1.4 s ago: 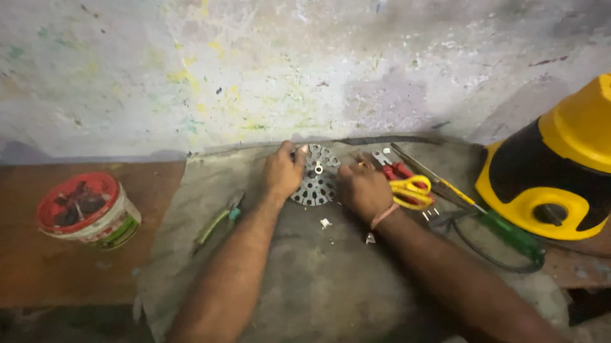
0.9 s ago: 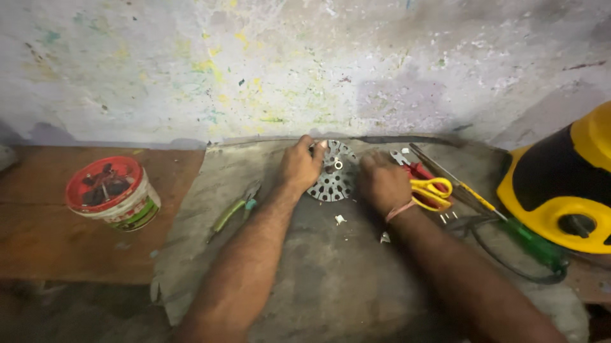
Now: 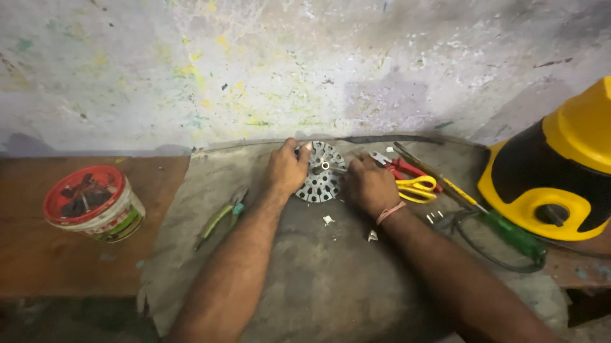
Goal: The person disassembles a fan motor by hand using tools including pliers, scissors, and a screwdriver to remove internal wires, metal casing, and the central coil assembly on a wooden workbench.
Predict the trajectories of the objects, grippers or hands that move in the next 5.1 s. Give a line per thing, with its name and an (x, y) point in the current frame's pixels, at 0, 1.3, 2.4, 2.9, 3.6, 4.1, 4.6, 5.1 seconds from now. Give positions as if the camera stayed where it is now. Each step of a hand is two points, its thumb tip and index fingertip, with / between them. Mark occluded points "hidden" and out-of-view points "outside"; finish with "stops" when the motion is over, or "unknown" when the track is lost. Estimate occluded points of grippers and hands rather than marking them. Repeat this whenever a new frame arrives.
right hand: (346, 177)/(351, 165) (362, 157)/(373, 158) (350, 179)/(347, 160) (348, 179)/(344, 157) (348, 176)/(352, 164) (348, 179)/(350, 175) (351, 185)/(345, 160) (360, 169)/(361, 163)

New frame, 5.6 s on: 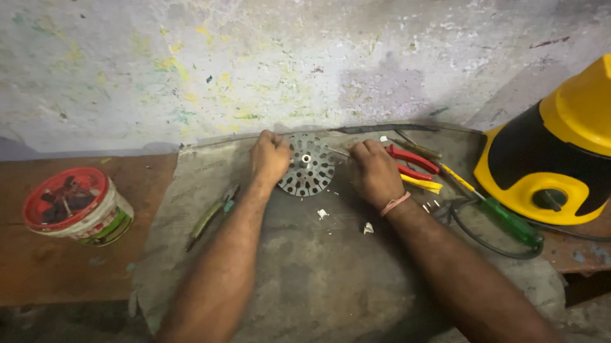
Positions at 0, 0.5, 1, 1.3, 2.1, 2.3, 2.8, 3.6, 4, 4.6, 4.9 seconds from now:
yellow-handled scissors: (399, 175) (388, 178) (384, 175) (388, 182) (400, 180) (399, 179) (390, 182) (386, 176) (381, 187) (384, 182) (386, 183)
left hand: (285, 140)/(277, 140) (297, 136)/(286, 138) (297, 137)/(286, 138) (296, 138)/(285, 139) (300, 140)/(290, 137) (287, 143)/(279, 140) (297, 136)/(288, 140) stops
right hand: (353, 160)/(353, 154) (341, 170)/(337, 158) (343, 177)/(338, 160) (344, 171)/(335, 152) (352, 159)/(357, 155) (355, 160)/(356, 154) (341, 169)/(336, 152) (346, 176)/(337, 154) (340, 187)/(328, 176) (343, 177)/(336, 159) (348, 180)/(338, 154)

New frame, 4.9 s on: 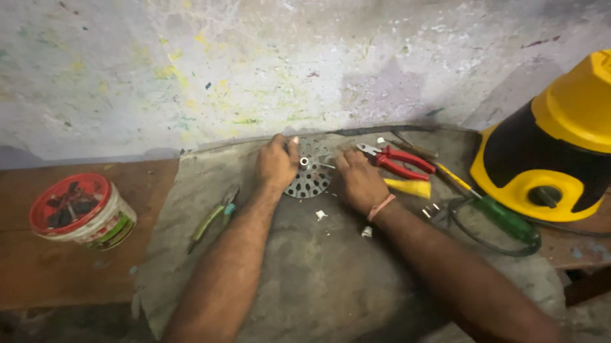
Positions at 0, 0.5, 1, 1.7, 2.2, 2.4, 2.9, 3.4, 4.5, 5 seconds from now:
yellow-handled scissors: (385, 181) (384, 186) (385, 186) (398, 177) (395, 177) (387, 172) (387, 175) (388, 184) (392, 187) (394, 186)
left hand: (294, 139)/(286, 142) (295, 138)/(287, 142) (295, 138)/(286, 142) (306, 142)/(294, 135) (290, 141)/(287, 140) (294, 140)/(288, 138) (295, 140)/(290, 140) (295, 140)/(290, 140) (299, 141)/(289, 142) (303, 143)/(296, 136)
right hand: (347, 179)/(337, 154) (342, 178)/(332, 164) (338, 181)/(331, 164) (349, 162)/(351, 153) (348, 165)/(345, 157) (341, 169)/(336, 156) (339, 175)/(338, 165) (338, 176)/(335, 160) (343, 174)/(339, 162) (345, 178)/(340, 164)

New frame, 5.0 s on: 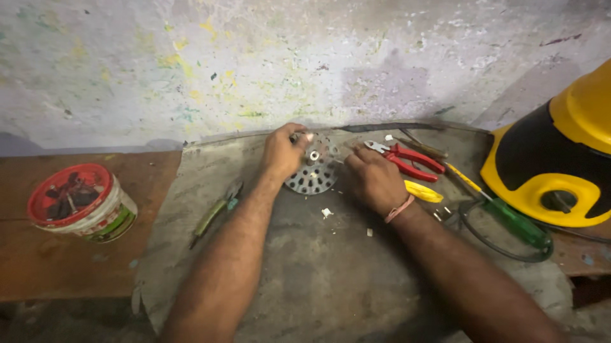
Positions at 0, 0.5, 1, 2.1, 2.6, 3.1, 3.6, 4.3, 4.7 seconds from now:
yellow-handled scissors: (403, 184) (392, 176) (385, 183) (393, 184) (393, 184) (399, 183) (396, 181) (388, 190) (387, 182)
left hand: (309, 136)/(302, 129) (303, 132)/(294, 134) (303, 132)/(292, 136) (306, 136)/(291, 134) (306, 136)/(290, 133) (308, 138)/(296, 127) (294, 137)/(289, 135) (299, 133)/(291, 136) (300, 135)/(291, 137)
right hand: (352, 174)/(348, 160) (347, 170)/(341, 160) (340, 185)/(331, 175) (342, 179)/(338, 166) (338, 181)/(341, 171) (346, 166)/(347, 149) (350, 170)/(340, 153) (337, 186)/(335, 178) (344, 186)/(341, 174)

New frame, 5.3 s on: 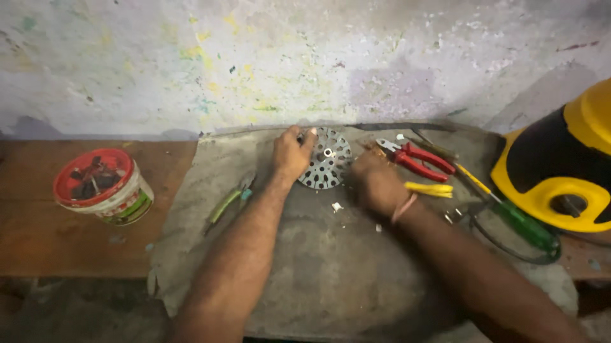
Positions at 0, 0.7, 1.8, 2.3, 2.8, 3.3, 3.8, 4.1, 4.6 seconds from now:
round slotted metal motor stator with shaft: (325, 159) (326, 158) (323, 161) (325, 163) (325, 161) (324, 161) (333, 145) (328, 152) (326, 157)
yellow-handled scissors: (406, 186) (409, 176) (406, 182) (406, 184) (400, 185) (403, 187) (427, 176) stops
left hand: (314, 131)/(304, 132) (320, 131)/(310, 131) (323, 131)/(311, 131) (325, 133)/(310, 134) (324, 131)/(311, 129) (322, 134)/(308, 130) (331, 142)/(324, 129) (338, 163)/(340, 148) (319, 138)/(314, 149)
right hand: (352, 186)/(349, 180) (360, 171)/(360, 156) (354, 184)/(353, 173) (355, 185)/(353, 179) (353, 193)/(350, 184) (352, 184)/(353, 179) (386, 148)/(387, 142) stops

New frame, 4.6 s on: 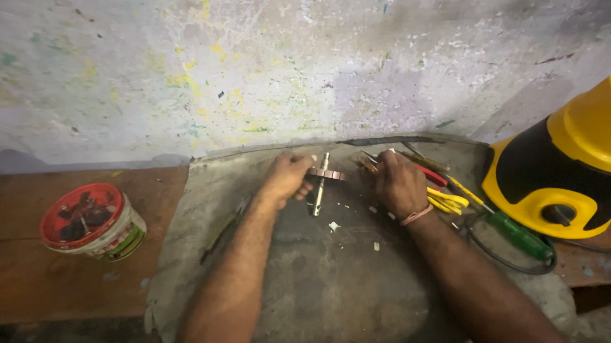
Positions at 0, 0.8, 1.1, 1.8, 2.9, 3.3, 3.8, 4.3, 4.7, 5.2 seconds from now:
round slotted metal motor stator with shaft: (322, 175) (317, 174) (318, 176) (318, 173) (321, 171) (319, 173) (310, 165) (320, 171) (328, 169) (317, 173)
yellow-handled scissors: (426, 192) (414, 190) (414, 188) (410, 196) (416, 187) (399, 201) (414, 189) (414, 185) (409, 189) (398, 190)
left hand: (314, 157)/(309, 168) (298, 144)/(301, 142) (302, 140)/(298, 146) (302, 140)/(297, 150) (298, 141)/(294, 151) (300, 141)/(294, 151) (289, 145)/(294, 149) (305, 152)/(307, 150) (314, 146)/(312, 146) (305, 142)/(303, 152)
right hand: (380, 166)/(380, 162) (366, 178)/(360, 164) (364, 177)/(356, 159) (355, 198)/(346, 184) (358, 192)/(356, 174) (347, 210)/(340, 195) (362, 172)/(364, 163) (370, 178)/(355, 161) (364, 183)/(353, 161) (349, 187)/(343, 163)

